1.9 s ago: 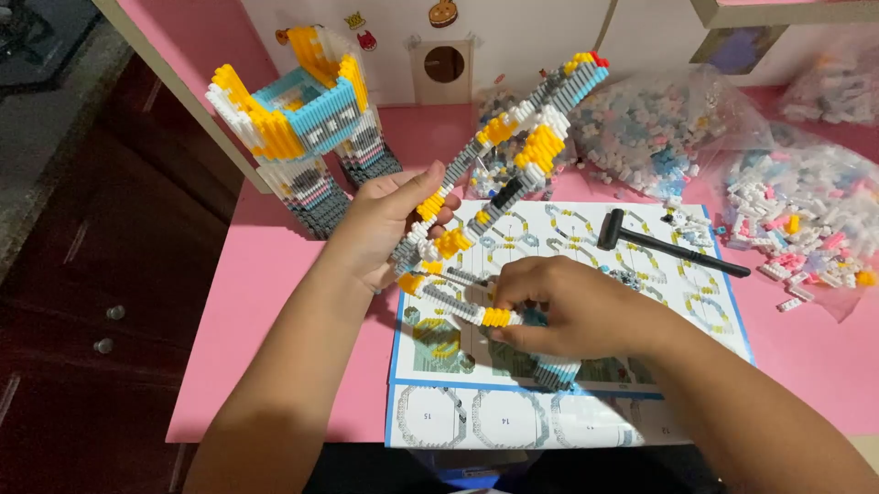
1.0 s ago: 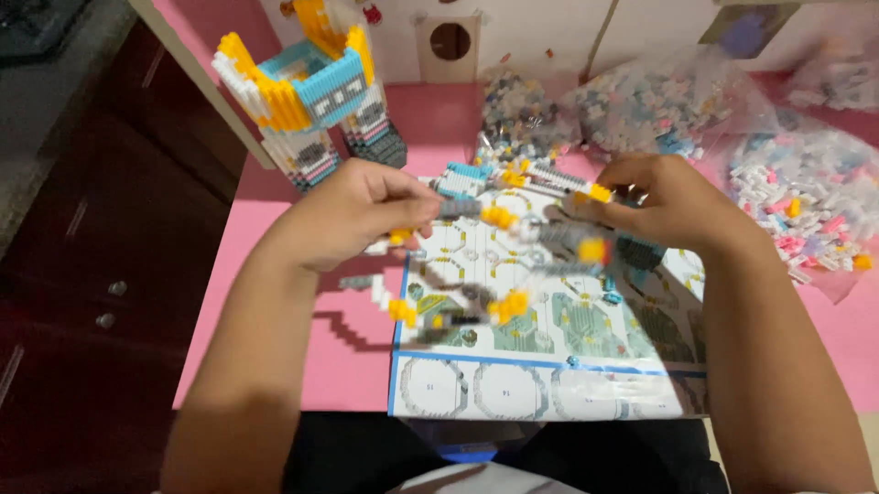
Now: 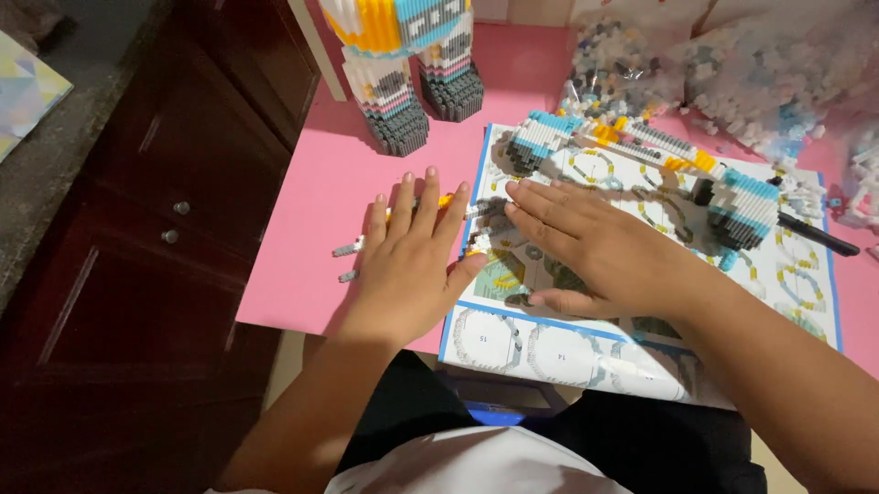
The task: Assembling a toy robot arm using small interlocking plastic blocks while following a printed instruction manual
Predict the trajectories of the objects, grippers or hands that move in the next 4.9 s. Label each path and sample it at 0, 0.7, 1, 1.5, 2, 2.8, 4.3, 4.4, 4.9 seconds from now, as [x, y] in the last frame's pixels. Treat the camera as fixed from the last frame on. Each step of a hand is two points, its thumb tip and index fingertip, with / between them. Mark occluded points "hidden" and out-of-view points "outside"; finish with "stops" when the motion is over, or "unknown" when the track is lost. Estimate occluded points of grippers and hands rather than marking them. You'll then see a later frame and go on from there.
open gray, white and yellow block loop with red tip: [442, 220] [417, 222] [431, 238] [393, 234] [370, 223] [371, 245] [443, 218] [433, 217] [437, 228]
left hand: [483, 253]/[463, 185] [441, 251]/[449, 196] [446, 238]/[447, 169] [394, 223]/[400, 166] [379, 241]/[355, 177] [339, 229]/[341, 207] [465, 262]/[462, 228] [456, 252]/[450, 219] [500, 252]/[489, 225]
right hand: [533, 302]/[507, 210] [520, 312]/[485, 232] [514, 313]/[482, 227] [480, 291]/[449, 220] [450, 275]/[421, 217] [467, 233]/[452, 181] [597, 119]/[485, 166] [582, 133]/[483, 166] [528, 171]/[475, 169]

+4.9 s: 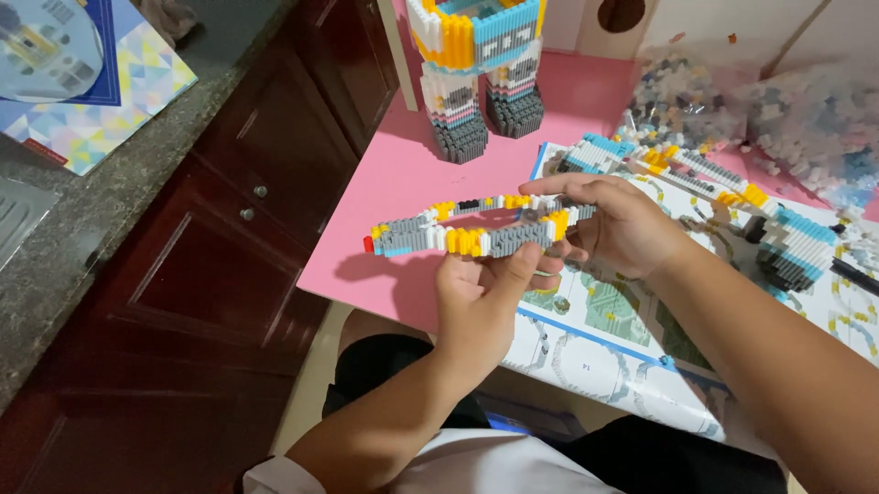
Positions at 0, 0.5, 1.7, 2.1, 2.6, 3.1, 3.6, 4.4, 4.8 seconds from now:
open gray, white and yellow block loop with red tip: [483, 226] [498, 222] [493, 225] [493, 224] [486, 219] [484, 216] [489, 221] [468, 223] [464, 234]
left hand: [537, 250]/[530, 227] [524, 287]/[513, 268] [413, 249]/[409, 226] [415, 247]/[408, 219] [447, 242]/[428, 195] [457, 238]/[457, 213] [450, 237]/[453, 208] [464, 240]/[462, 226] [454, 247]/[442, 235]
right hand: [575, 187]/[526, 180] [583, 187]/[540, 179] [571, 200]/[534, 199] [568, 198]/[533, 194] [561, 195]/[532, 192] [580, 191]/[531, 193] [551, 230]/[531, 203] [536, 219]/[526, 204] [542, 217]/[532, 190]

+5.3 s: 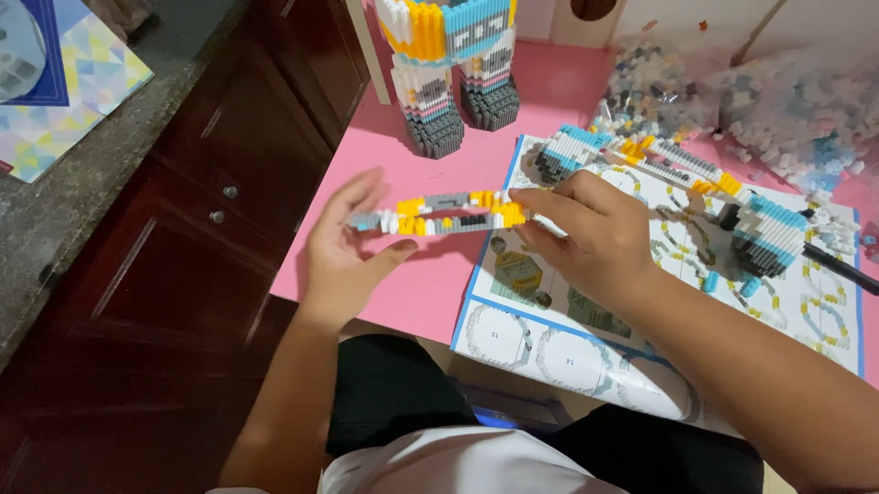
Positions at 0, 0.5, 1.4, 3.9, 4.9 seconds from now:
open gray, white and yellow block loop with red tip: [442, 214] [450, 217] [439, 218] [434, 188] [434, 188]
block ring with two blue and white robot arms: [673, 167] [673, 167] [673, 167] [679, 178] [664, 198]
left hand: [420, 250]/[373, 175] [443, 240]/[435, 223] [427, 264]/[408, 183] [562, 189]/[591, 144] [633, 222]/[646, 187]
right hand: [529, 215]/[520, 197] [523, 215]/[518, 201] [498, 248]/[489, 222] unknown

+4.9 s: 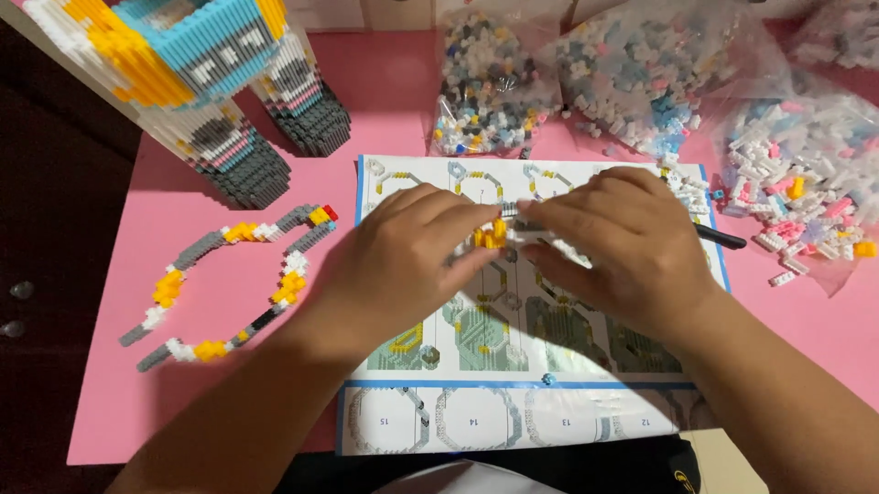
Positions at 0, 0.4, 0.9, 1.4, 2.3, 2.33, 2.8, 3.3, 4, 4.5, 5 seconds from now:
block ring with two blue and white robot arms: [515, 224] [514, 230] [513, 228] [513, 227] [513, 231] [513, 231] [512, 230] [511, 232] [524, 244] stops
left hand: [491, 254]/[493, 214] [506, 263]/[501, 223] [503, 264]/[503, 223] [504, 263]/[503, 222] [503, 268]/[505, 228] [502, 267]/[504, 229] [506, 270]/[506, 225] [511, 273]/[505, 229] [515, 287]/[511, 256] [518, 282]/[528, 255] [507, 285]/[526, 269]
right hand: [527, 240]/[531, 205] [526, 244]/[525, 224] [530, 244]/[524, 226] [529, 243]/[525, 225] [531, 250]/[520, 232] [530, 249]/[521, 232] [534, 251]/[522, 233] [529, 254]/[524, 235] [543, 294]/[547, 276] [555, 314]/[561, 292] [555, 309]/[557, 295]

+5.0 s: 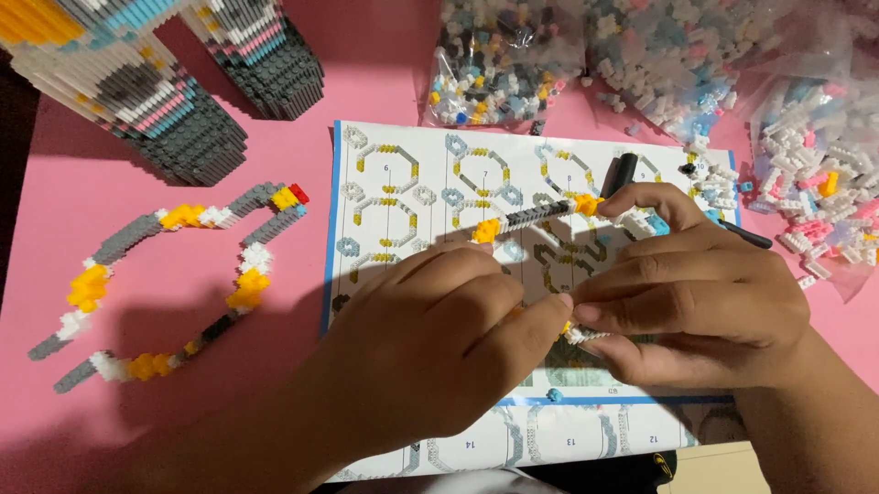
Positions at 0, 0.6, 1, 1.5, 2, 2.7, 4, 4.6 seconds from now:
block ring with two blue and white robot arms: [552, 265] [556, 266] [555, 267] [556, 262] [570, 220] [584, 137] [560, 197] [557, 195]
left hand: [531, 316]/[562, 303] [516, 308]/[558, 310] [523, 306]/[554, 307] [533, 286]/[526, 278] [514, 267]/[504, 239] [493, 239]/[371, 69] [359, 122]/[399, 139] [417, 151]/[408, 147]
right hand: [588, 346]/[589, 326] [585, 347]/[585, 329] [578, 337]/[574, 318] [571, 317]/[587, 257] [845, 183]/[722, 115] [737, 190]/[796, 95] [758, 142]/[675, 115] [717, 132]/[673, 170]

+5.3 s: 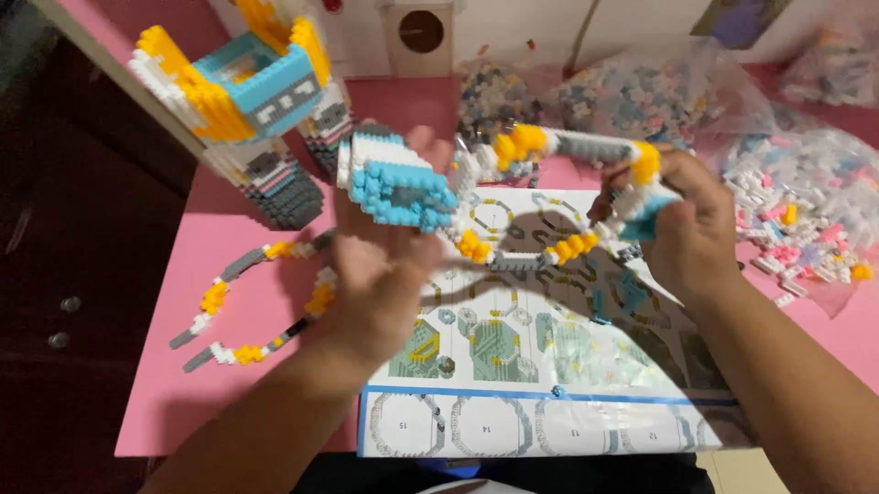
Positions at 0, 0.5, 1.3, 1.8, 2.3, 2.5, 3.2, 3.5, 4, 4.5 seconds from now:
block ring with two blue and white robot arms: [549, 199] [528, 277] [531, 286] [523, 221] [491, 274] [498, 289] [524, 356] [525, 372] [523, 363] [522, 359]
left hand: [432, 232]/[385, 137] [346, 211]/[357, 91] [361, 299]/[418, 152] [420, 236]/[455, 170] [426, 200]/[464, 233] [437, 200]/[455, 231] [504, 261]/[513, 303] [511, 305]/[466, 318] [519, 335]/[519, 216] [505, 300]/[508, 218]
right hand: [666, 195]/[624, 185] [622, 306]/[618, 217] [643, 303]/[680, 215] [590, 257]/[567, 231] [569, 341]/[513, 293] [584, 264]/[521, 239] [550, 259]/[504, 200] [530, 313]/[512, 208] [538, 340]/[510, 216] [515, 319]/[486, 231]

